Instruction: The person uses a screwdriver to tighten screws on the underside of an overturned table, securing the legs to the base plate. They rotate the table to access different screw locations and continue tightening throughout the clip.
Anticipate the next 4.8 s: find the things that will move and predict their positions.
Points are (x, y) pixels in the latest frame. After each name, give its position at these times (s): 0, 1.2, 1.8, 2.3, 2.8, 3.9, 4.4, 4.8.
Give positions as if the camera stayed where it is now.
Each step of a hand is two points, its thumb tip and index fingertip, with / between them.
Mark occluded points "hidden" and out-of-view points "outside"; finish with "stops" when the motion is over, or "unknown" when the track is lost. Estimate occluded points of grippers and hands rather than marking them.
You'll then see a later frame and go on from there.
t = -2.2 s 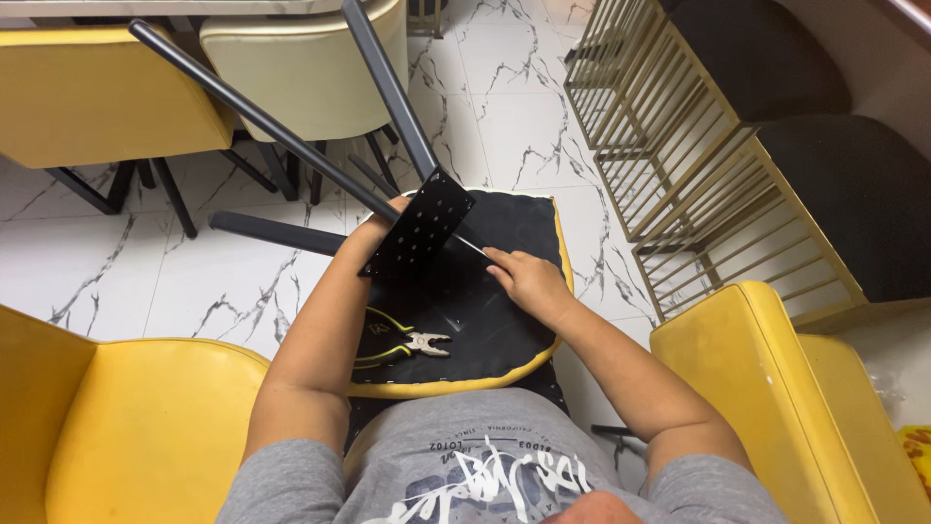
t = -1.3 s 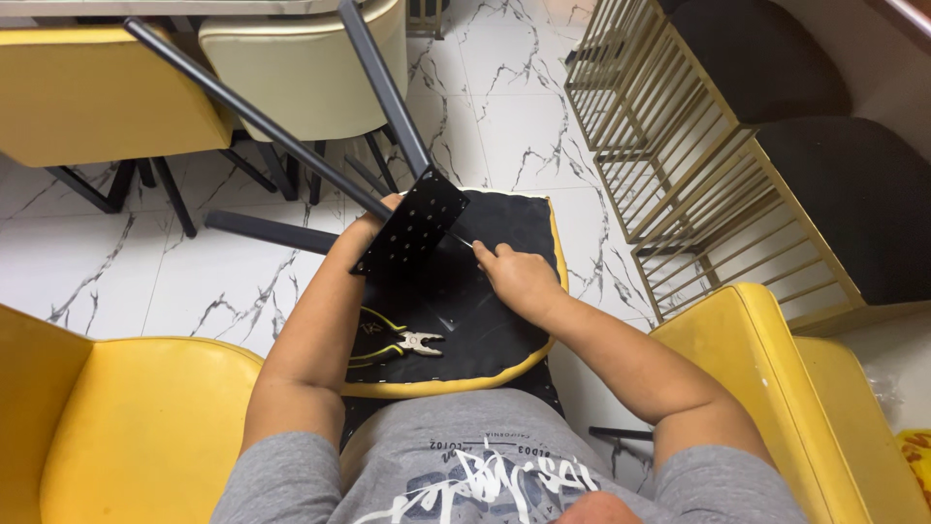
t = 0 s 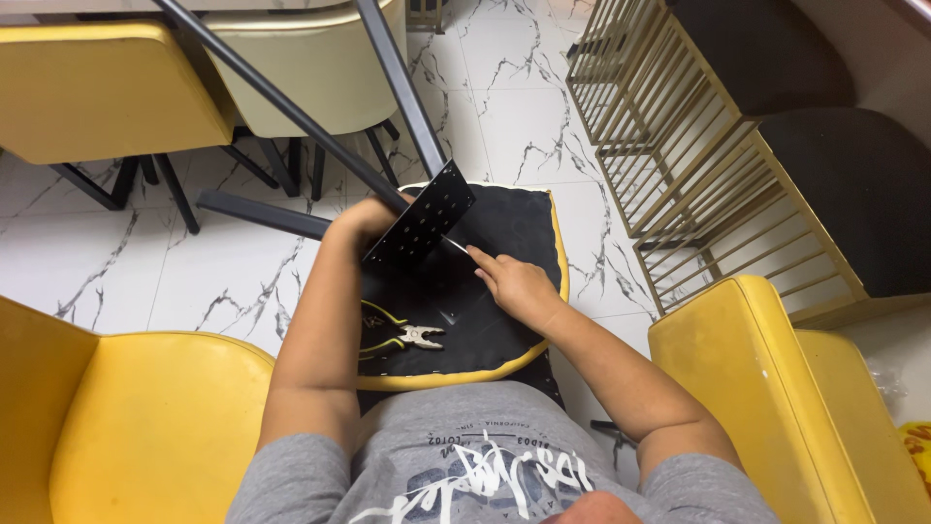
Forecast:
red-handled screwdriver: (476, 258) (483, 272) (476, 260) (483, 261) (473, 256) (492, 273) (488, 259) (488, 265)
right hand: (480, 273)/(470, 248) (485, 260)/(464, 257) (477, 273)/(472, 251) (478, 271)/(472, 244) (482, 282)/(471, 254) (495, 275)/(486, 263) (496, 275)/(502, 257) (486, 274)/(492, 261)

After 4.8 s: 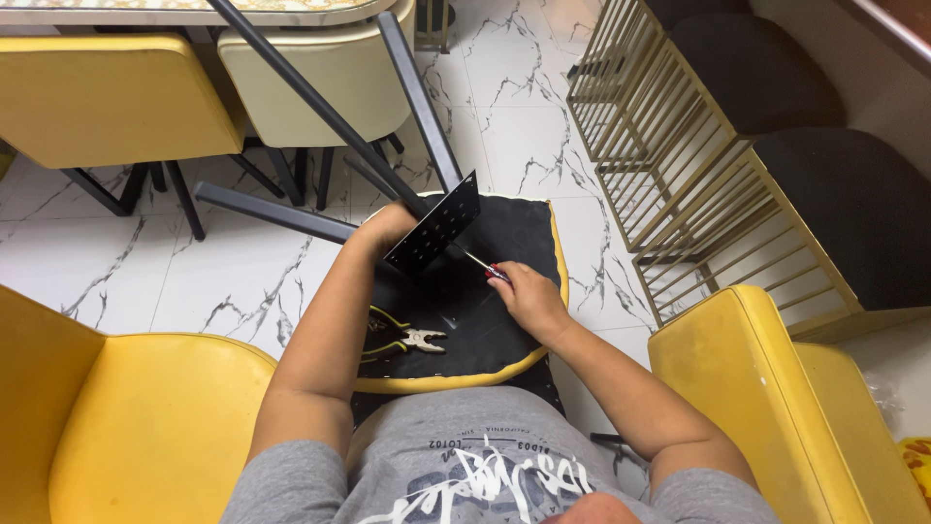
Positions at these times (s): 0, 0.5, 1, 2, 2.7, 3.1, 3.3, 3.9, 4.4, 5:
right hand: (489, 280)/(495, 268) (495, 278)/(488, 283) (491, 278)/(483, 275) (476, 299)/(494, 277) (498, 288)/(507, 273) (498, 280)/(499, 284) (494, 289)/(507, 278) (488, 291)/(501, 274) (493, 277)/(494, 283) (486, 288)/(489, 296)

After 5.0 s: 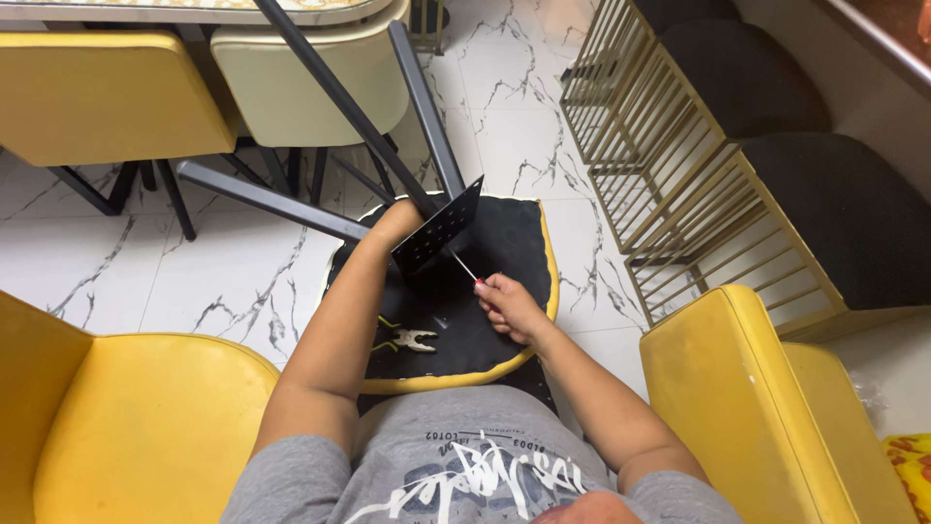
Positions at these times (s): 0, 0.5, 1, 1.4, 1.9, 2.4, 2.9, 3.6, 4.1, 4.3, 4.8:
black metal leg frame with base plate: (433, 223) (438, 223) (455, 230) (453, 227) (446, 223) (440, 222) (438, 219) (436, 220) (433, 219) (436, 220) (442, 219)

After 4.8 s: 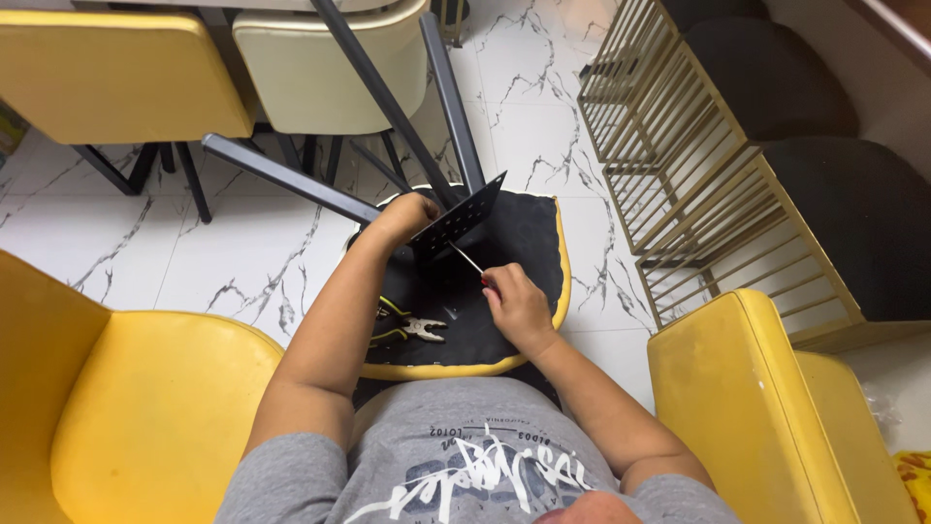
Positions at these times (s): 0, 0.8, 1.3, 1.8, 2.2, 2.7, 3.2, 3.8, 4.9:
right hand: (489, 291)/(489, 279) (477, 291)/(488, 274) (485, 283)/(485, 285) (496, 281)/(491, 290) (485, 294)/(500, 285) (479, 296)/(498, 277) (485, 284)/(483, 291) (472, 281)/(484, 290) (491, 280)/(495, 277)

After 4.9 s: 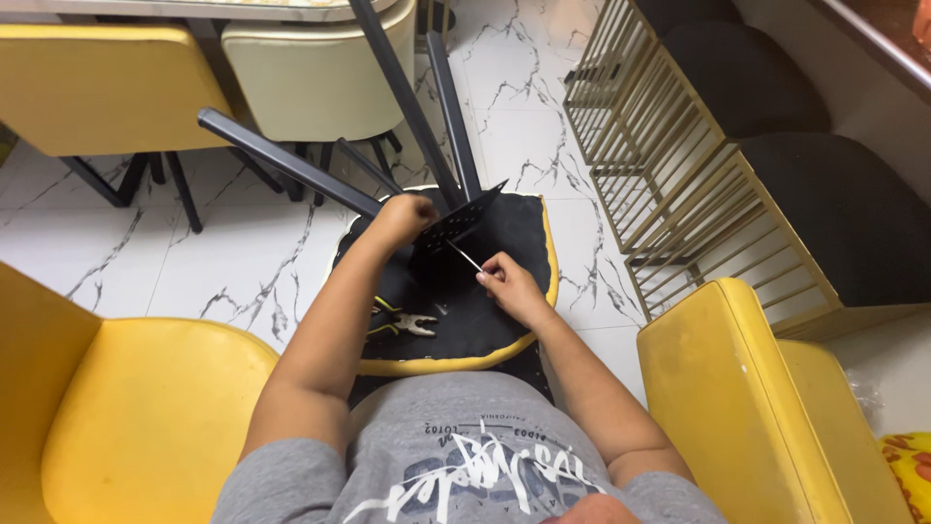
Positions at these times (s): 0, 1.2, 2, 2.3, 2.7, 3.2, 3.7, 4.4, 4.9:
red-handled screwdriver: (480, 269) (472, 283) (470, 272) (473, 279) (473, 274) (476, 278) (474, 281) (476, 279) (468, 286)
left hand: (429, 221)/(434, 216) (425, 245)/(432, 233) stops
right hand: (480, 277)/(484, 275) (482, 285)/(468, 280) (472, 286)/(471, 267) (476, 277)/(469, 276) (472, 281)/(469, 274) (486, 280)/(473, 273) (482, 285)/(470, 280) (490, 284)/(482, 276) (472, 298)/(470, 297)

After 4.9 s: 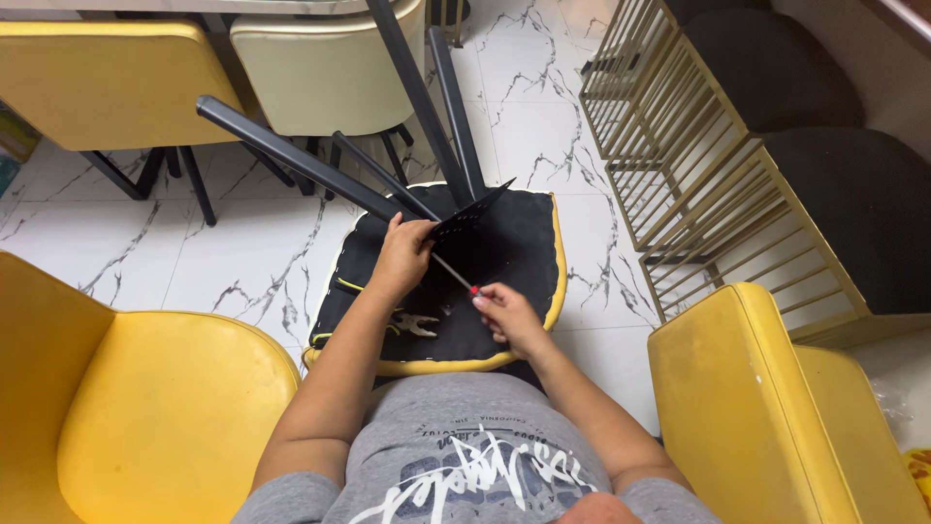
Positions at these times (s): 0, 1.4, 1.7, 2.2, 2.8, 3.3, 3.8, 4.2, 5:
red-handled screwdriver: (473, 288) (481, 276) (482, 277) (485, 277) (488, 275) (484, 276) (482, 275) (481, 285) (474, 278)
right hand: (477, 301)/(476, 299) (481, 294)/(488, 279) (484, 291)/(485, 284) (494, 285)/(484, 288) (497, 281)/(485, 286) (494, 282)/(484, 288) (489, 283)/(488, 281) (485, 289)/(481, 283) (479, 292)/(483, 285)

